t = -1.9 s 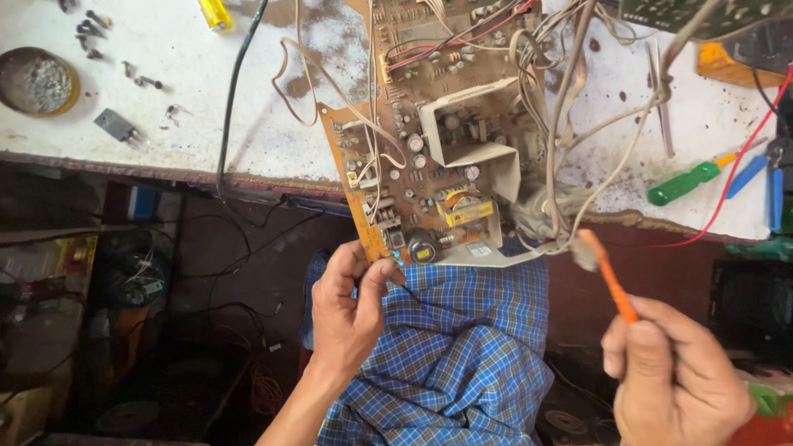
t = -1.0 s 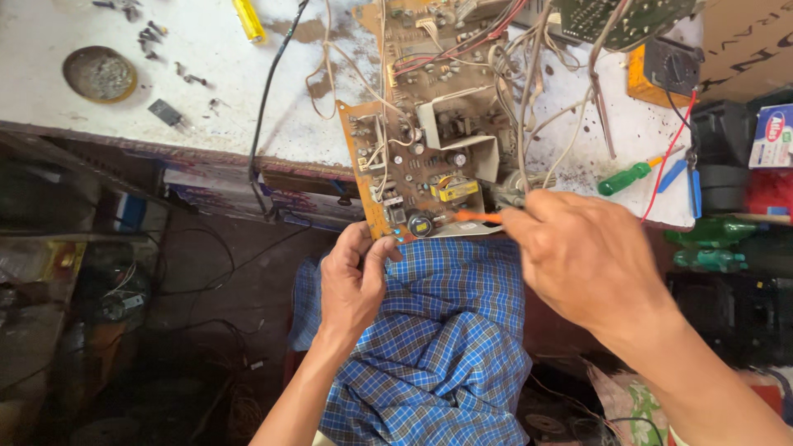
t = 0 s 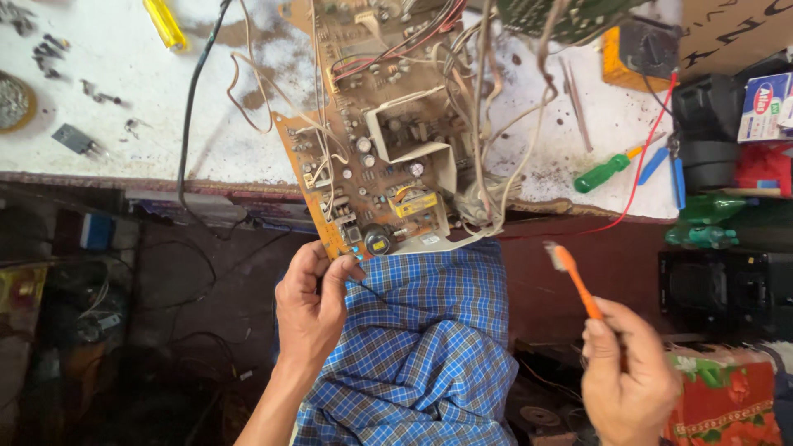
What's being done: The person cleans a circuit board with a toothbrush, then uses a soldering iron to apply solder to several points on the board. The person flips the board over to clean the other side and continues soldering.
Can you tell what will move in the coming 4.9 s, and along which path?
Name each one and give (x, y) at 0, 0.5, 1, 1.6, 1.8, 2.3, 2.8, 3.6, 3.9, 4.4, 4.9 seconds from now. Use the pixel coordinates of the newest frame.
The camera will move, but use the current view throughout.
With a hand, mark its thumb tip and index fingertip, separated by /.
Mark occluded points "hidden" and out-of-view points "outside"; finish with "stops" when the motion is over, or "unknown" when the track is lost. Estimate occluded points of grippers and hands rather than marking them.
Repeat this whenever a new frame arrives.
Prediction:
orange toothbrush: (582, 292) (528, 209) (524, 207) (527, 261) (541, 263) (469, 243) (457, 224) (444, 241) (456, 241) (444, 234) (445, 244)
large brown and green circuit board: (390, 130) (384, 117) (381, 116) (381, 120) (382, 117) (380, 130) (379, 135) (373, 134) (372, 137) stops
right hand: (595, 316)/(603, 299) (550, 221)/(550, 227) (552, 213)/(554, 219) (541, 272)/(548, 274) (542, 277)/(543, 279) (453, 267)/(445, 278) (443, 249)/(441, 261) (442, 247)/(437, 258) (452, 249)/(446, 265) (440, 245)/(437, 264) (438, 266)/(439, 276)

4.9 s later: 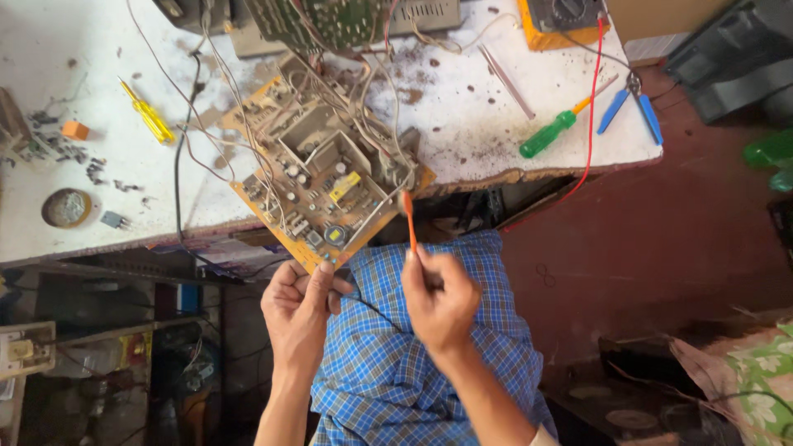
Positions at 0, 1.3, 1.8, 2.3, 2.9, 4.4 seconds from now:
orange toothbrush: (413, 235) (400, 197) (479, 240) (555, 251) (394, 218) (485, 271)
left hand: (323, 265)/(326, 267) (313, 259)/(321, 258) (309, 273)/(316, 268) (309, 273)/(275, 245) (374, 225)/(366, 218) (374, 244)/(369, 234)
right hand: (410, 257)/(414, 266) (404, 209)/(418, 220) (490, 244)/(501, 245) (556, 269)/(551, 264) (408, 245)/(406, 230) (496, 281)/(498, 270)

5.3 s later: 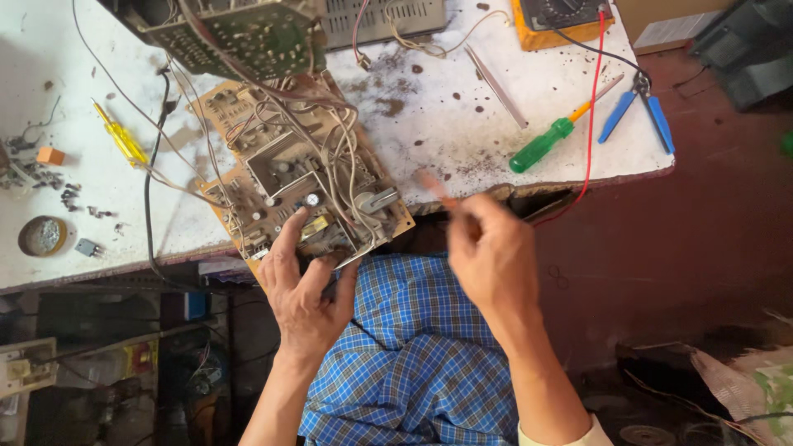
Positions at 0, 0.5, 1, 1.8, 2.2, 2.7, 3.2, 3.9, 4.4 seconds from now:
orange toothbrush: (451, 206) (467, 245) (390, 329) (298, 357) (281, 206) (264, 227) (264, 241) (247, 252) (438, 261)
large brown and green circuit board: (300, 173) (301, 173) (299, 179) (299, 179) (293, 173) (294, 171) (316, 167) (318, 170) (306, 176)
left hand: (355, 260)/(339, 255) (353, 259)/(331, 249) (359, 316)/(360, 317) (166, 378)/(194, 396) (300, 292)/(288, 268) (302, 272)/(311, 263) (337, 283)/(328, 270) (350, 288)/(337, 271) (337, 292)/(344, 293)
right hand: (458, 207)/(461, 213) (476, 255)/(471, 259) (404, 341)/(399, 346) (306, 363)/(306, 346) (296, 218)/(296, 200) (269, 230)/(278, 223) (276, 272)/(283, 251) (250, 282)/(268, 268) (451, 297)/(454, 276)

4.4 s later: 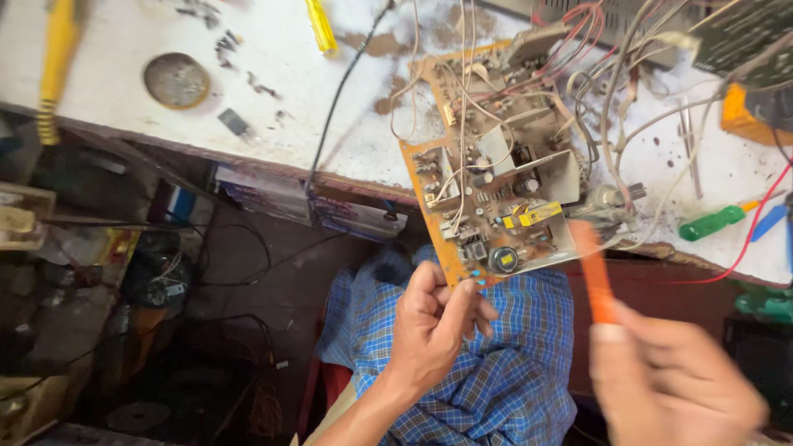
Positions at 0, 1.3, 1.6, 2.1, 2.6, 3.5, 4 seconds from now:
orange toothbrush: (600, 297) (488, 251) (493, 244) (505, 240) (516, 269) (536, 293) (654, 328)
large brown and green circuit board: (506, 159) (516, 150) (519, 150) (521, 147) (520, 147) (515, 162) (517, 161)
left hand: (469, 284)/(469, 286) (449, 268)/(451, 274) (452, 270)/(451, 276) (452, 275)/(451, 279) (451, 274)/(451, 280) (442, 288)/(439, 293) (442, 289)/(441, 293)
right hand: (607, 337)/(614, 318) (499, 264)/(501, 252) (508, 257)/(512, 253) (503, 272)/(508, 264) (522, 292)/(521, 289) (556, 325)/(557, 296) (670, 354)/(675, 342)

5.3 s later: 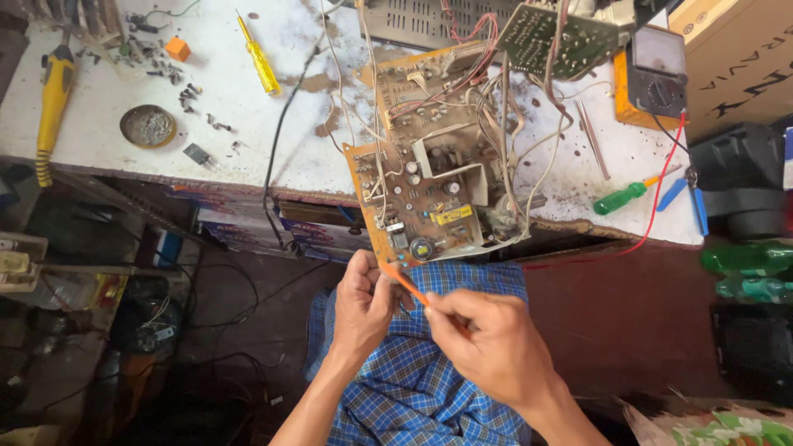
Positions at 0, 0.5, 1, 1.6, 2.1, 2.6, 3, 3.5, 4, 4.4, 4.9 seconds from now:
orange toothbrush: (421, 297) (509, 274) (460, 173) (472, 171) (539, 246) (437, 239) (439, 248) (635, 285) (560, 332) (534, 339) (465, 364)
left hand: (395, 264)/(395, 272) (395, 265)/(394, 272) (394, 264)/(393, 272) (397, 265)/(395, 275) (394, 265)/(395, 272) (393, 263)/(392, 270) (391, 266)/(390, 276) (392, 279)/(387, 290) (389, 275)/(385, 285) (387, 264)/(385, 272) (389, 255)/(390, 259)
right hand: (433, 309)/(438, 307) (513, 298)/(519, 283) (466, 179)/(471, 188) (477, 174)/(481, 176) (553, 270)/(559, 260) (445, 248)/(446, 243) (440, 257)/(445, 257) (638, 308)/(615, 296) (568, 347)/(555, 338) (536, 351)/(535, 339) (463, 370)/(467, 360)

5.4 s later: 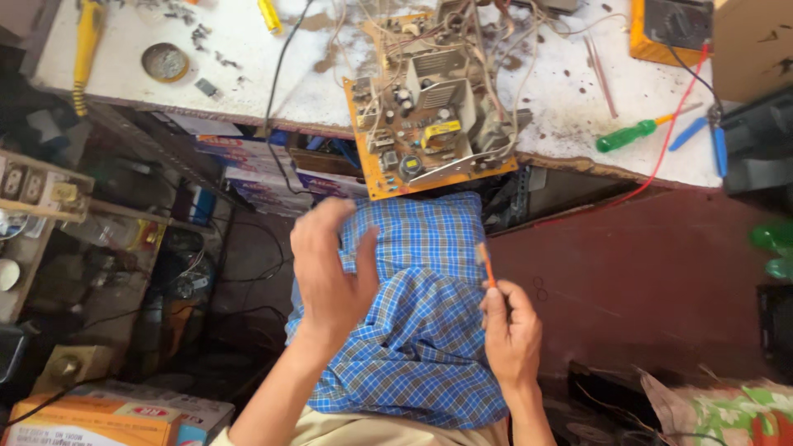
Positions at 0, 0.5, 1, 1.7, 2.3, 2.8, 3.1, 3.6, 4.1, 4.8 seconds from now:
orange toothbrush: (492, 281) (432, 293) (642, 219) (653, 89) stops
large brown and green circuit board: (428, 105) (428, 105) (428, 105) (428, 105) (432, 103) (490, 67) (449, 100) (462, 77) (470, 82) (466, 85)
left hand: (378, 230)/(352, 203) (414, 279)/(414, 255) (250, 225)/(247, 204) (554, 369)/(578, 328) (444, 172)/(451, 139) (427, 125)/(411, 50) (388, 97)/(384, 65) (369, 53)/(409, 63) (326, 152)/(330, 140) (91, 39)/(73, 46)
right hand: (487, 291)/(479, 286) (439, 301)/(420, 309) (634, 243)/(645, 221) (571, 228)/(519, 208) (575, 268)/(558, 257) (581, 225)/(578, 202) (544, 132)/(552, 109) (546, 56)/(562, 35) (562, 97)/(578, 86) (592, 210)/(583, 211)

